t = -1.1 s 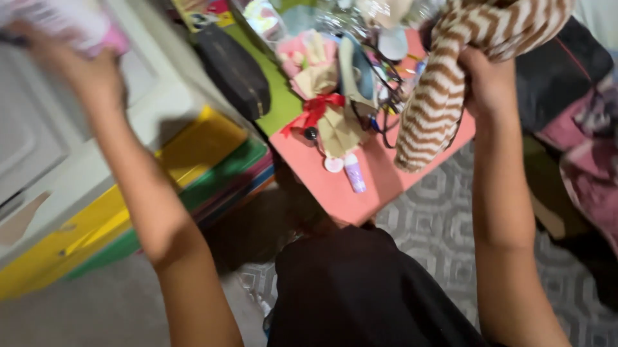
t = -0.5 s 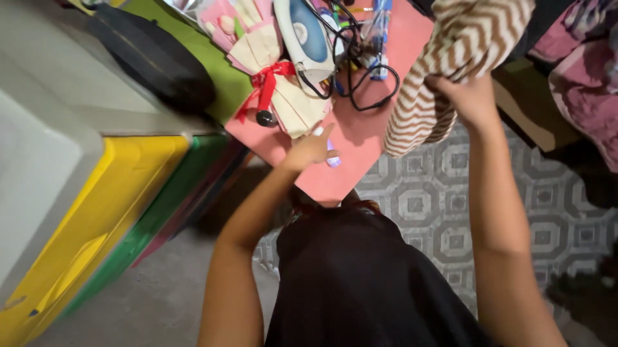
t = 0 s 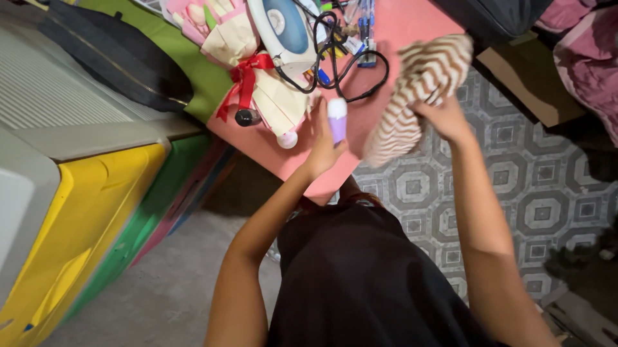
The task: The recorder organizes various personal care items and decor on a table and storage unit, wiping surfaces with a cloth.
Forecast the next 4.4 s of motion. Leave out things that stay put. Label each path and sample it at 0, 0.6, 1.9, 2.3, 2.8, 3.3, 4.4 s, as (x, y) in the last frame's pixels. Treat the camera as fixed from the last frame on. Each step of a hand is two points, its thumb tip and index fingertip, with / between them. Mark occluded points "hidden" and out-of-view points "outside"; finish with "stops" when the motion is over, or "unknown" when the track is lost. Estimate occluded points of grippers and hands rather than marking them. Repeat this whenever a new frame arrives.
brown and white zigzag cloth: (417, 94) (437, 76) (381, 82) (392, 78) (411, 20) (230, 56) (238, 50)
purple roll-on deodorant with white cap: (337, 120) (426, 87) (370, 38) (347, 25) (372, 18) (67, 139) outside
left hand: (346, 142)/(323, 101) (403, 112)/(419, 50) (367, 45)/(358, 8) (340, 27)/outside (359, 37)/(363, 5) (156, 83)/(111, 48) outside
right hand: (410, 106)/(418, 78) (457, 11)/(442, 11) (362, 76)/(380, 39) (376, 68)/(389, 37) (373, 57)/(386, 21) (217, 70)/(207, 11) (220, 69)/(210, 7)

